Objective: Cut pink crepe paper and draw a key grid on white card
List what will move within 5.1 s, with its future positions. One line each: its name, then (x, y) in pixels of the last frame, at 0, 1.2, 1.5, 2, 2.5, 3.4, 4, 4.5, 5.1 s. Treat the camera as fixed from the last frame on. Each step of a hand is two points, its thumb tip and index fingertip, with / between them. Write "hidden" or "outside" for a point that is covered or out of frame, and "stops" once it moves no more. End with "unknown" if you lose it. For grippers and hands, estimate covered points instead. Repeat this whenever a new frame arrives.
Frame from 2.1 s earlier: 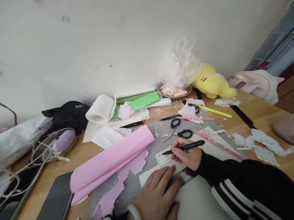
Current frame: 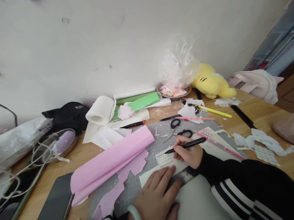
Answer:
black marker pen: (185, 145) (186, 144) (186, 144) (182, 153) (181, 154) (182, 151) stops
right hand: (174, 149)/(176, 150) (175, 146)/(178, 149) (174, 147)/(177, 149) (170, 156)/(171, 157) (170, 156)/(171, 158) (172, 154)/(173, 156) (171, 154)/(172, 155) (171, 153)/(173, 155) (173, 154)/(174, 155)

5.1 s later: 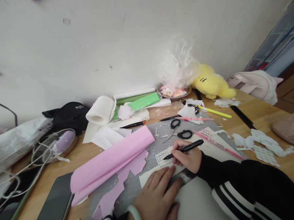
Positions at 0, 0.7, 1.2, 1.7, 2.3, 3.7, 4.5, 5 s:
right hand: (173, 154)/(174, 155) (173, 151)/(176, 152) (173, 152)/(175, 153) (174, 150)/(176, 152) (175, 149)/(177, 150) (175, 147)/(178, 150) (171, 156)/(172, 159) (171, 157)/(172, 160)

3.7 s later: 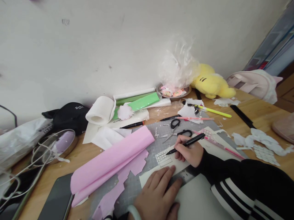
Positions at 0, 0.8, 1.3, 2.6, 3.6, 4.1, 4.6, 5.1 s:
black marker pen: (186, 144) (182, 154) (182, 154) (183, 151) (183, 150) (184, 149) stops
right hand: (175, 147)/(178, 149) (171, 156)/(172, 158) (171, 157)/(172, 160) (173, 155)/(174, 157) (174, 153)/(175, 155) (174, 153)/(176, 154) stops

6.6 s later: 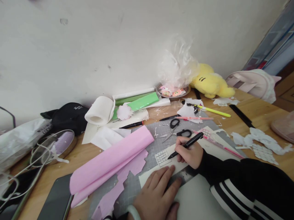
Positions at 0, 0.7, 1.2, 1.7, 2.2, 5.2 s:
black marker pen: (186, 146) (186, 143) (187, 141) (200, 142) (225, 209) (194, 155)
steel ruler: (179, 178) (179, 178) (181, 198) (181, 194) (186, 199) (175, 173)
left hand: (180, 206)/(181, 180) (177, 200)/(181, 181) (187, 216)/(191, 206) outside/(187, 189) outside/(188, 188) (178, 188)/(179, 171)
right hand: (176, 148)/(178, 152) (175, 145)/(178, 149) (174, 141)/(177, 144) (186, 137)/(184, 136) outside (183, 153)/(180, 154)

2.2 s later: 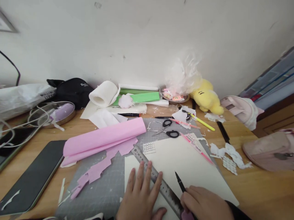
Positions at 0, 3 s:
black marker pen: (186, 196) (175, 150)
steel ruler: (158, 183) (156, 161)
left hand: (157, 205)/(163, 173) (155, 172)/(159, 161)
right hand: (186, 205)/(187, 210) (167, 147)/(164, 147)

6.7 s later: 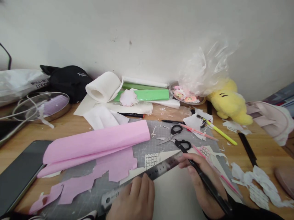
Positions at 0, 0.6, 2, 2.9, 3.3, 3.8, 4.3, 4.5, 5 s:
black marker pen: (204, 178) (199, 175) (195, 169) (201, 168) (203, 167) (202, 165) (200, 168) stops
steel ruler: (143, 180) (155, 175) (156, 172) (156, 171) (156, 170) (159, 180) stops
left hand: (147, 188)/(151, 179) (159, 199)/(167, 181) (157, 193)/(167, 177) (157, 193)/(168, 178) (158, 193)/(168, 177) (159, 197)/(171, 185) (162, 198)/(171, 186) (163, 197)/(171, 187) (163, 196)/(171, 187)
right hand: (189, 165)/(181, 157) (184, 164)/(177, 153) (185, 161)/(184, 170) (190, 159)/(190, 169) (192, 158)/(193, 168) (187, 157)/(184, 154) (181, 156)/(182, 160) (181, 156)/(183, 161) (182, 157)/(183, 163)

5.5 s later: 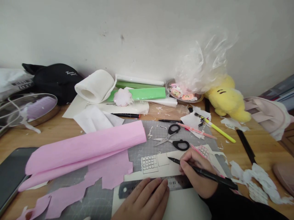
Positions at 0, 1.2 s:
black marker pen: (201, 172) (211, 173)
right hand: (181, 160)/(184, 168) (188, 159)/(191, 167)

